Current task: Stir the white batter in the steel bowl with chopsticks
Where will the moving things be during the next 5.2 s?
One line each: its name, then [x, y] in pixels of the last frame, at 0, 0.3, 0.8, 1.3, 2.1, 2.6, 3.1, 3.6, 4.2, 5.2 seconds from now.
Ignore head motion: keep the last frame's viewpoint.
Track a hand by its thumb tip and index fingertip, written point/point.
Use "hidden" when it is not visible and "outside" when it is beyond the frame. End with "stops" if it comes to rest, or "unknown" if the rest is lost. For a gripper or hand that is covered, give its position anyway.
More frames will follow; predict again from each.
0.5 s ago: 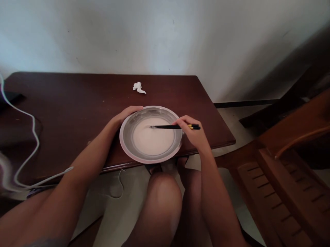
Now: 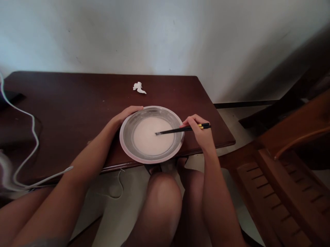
pair of black chopsticks: [183, 130] [181, 128] [183, 133] [172, 135] [176, 136] [171, 130] [186, 127] [186, 133] [176, 127] [185, 135]
right hand: [183, 118]/[180, 127] [183, 118]/[180, 126] [186, 118]/[183, 127] [177, 123]/[174, 129] [181, 121]/[178, 129] [178, 122]/[176, 129] [189, 116]/[186, 123] [188, 118]/[184, 126] [182, 119]/[179, 126] [188, 118]/[185, 127]

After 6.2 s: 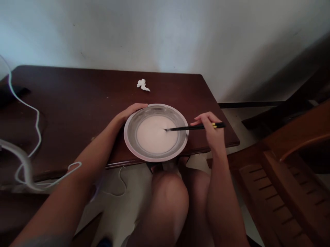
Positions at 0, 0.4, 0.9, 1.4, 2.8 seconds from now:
pair of black chopsticks: [195, 128] [196, 128] [189, 135] [181, 127] [186, 135]
right hand: [199, 115]/[194, 121] [201, 113]/[195, 121] [194, 117]/[189, 125] [187, 120]/[184, 126] [192, 119]/[188, 127]

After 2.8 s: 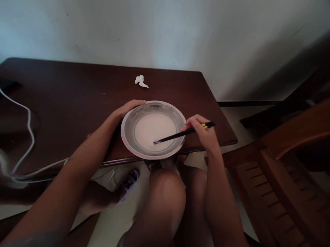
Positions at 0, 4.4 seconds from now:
pair of black chopsticks: [184, 133] [187, 124]

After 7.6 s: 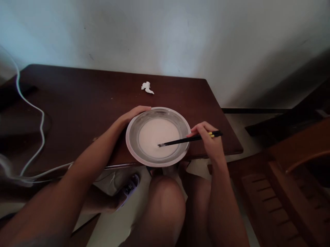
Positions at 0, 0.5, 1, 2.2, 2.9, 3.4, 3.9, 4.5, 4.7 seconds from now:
pair of black chopsticks: [190, 139] [179, 137] [191, 133] [199, 134] [197, 134] [192, 141] [180, 136] [198, 135] [180, 135]
right hand: [195, 124]/[190, 132] [185, 129]/[181, 134] [195, 124]/[190, 130] [203, 122]/[198, 128] [199, 123]/[194, 130] [197, 125]/[193, 133] [188, 129]/[183, 135] [203, 120]/[197, 128] [188, 128]/[184, 134]

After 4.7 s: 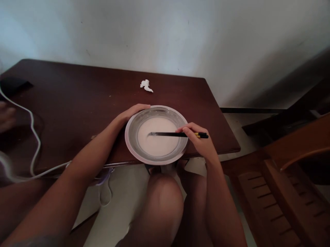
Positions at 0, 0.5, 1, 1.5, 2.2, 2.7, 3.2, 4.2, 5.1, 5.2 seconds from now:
pair of black chopsticks: [179, 134] [197, 132] [193, 140] [181, 137] [194, 138] [182, 137] [187, 133] [179, 135] [184, 133] [196, 139]
right hand: [188, 127]/[183, 133] [200, 122]/[195, 129] [197, 123]/[193, 132] [189, 126]/[185, 132] [197, 123]/[192, 128] [190, 127]/[186, 132] [192, 126]/[187, 132] [188, 126]/[184, 132] [190, 125]/[187, 131] [198, 122]/[194, 130]

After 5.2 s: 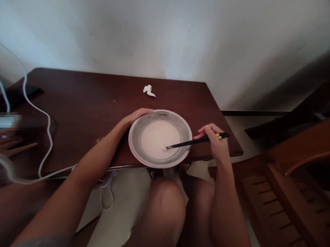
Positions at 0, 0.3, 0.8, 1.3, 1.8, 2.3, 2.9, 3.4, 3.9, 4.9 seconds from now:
pair of black chopsticks: [197, 141] [197, 141] [183, 142] [192, 136] [194, 143] [188, 137] [189, 144] [182, 138] [192, 134] [181, 141]
right hand: [199, 125]/[195, 133] [199, 126]/[195, 133] [189, 132]/[186, 137] [196, 128]/[191, 133] [198, 127]/[194, 134] [194, 130]/[190, 134] [194, 129]/[190, 136] [187, 132]/[183, 135] [195, 126]/[191, 131] [188, 132]/[185, 137]

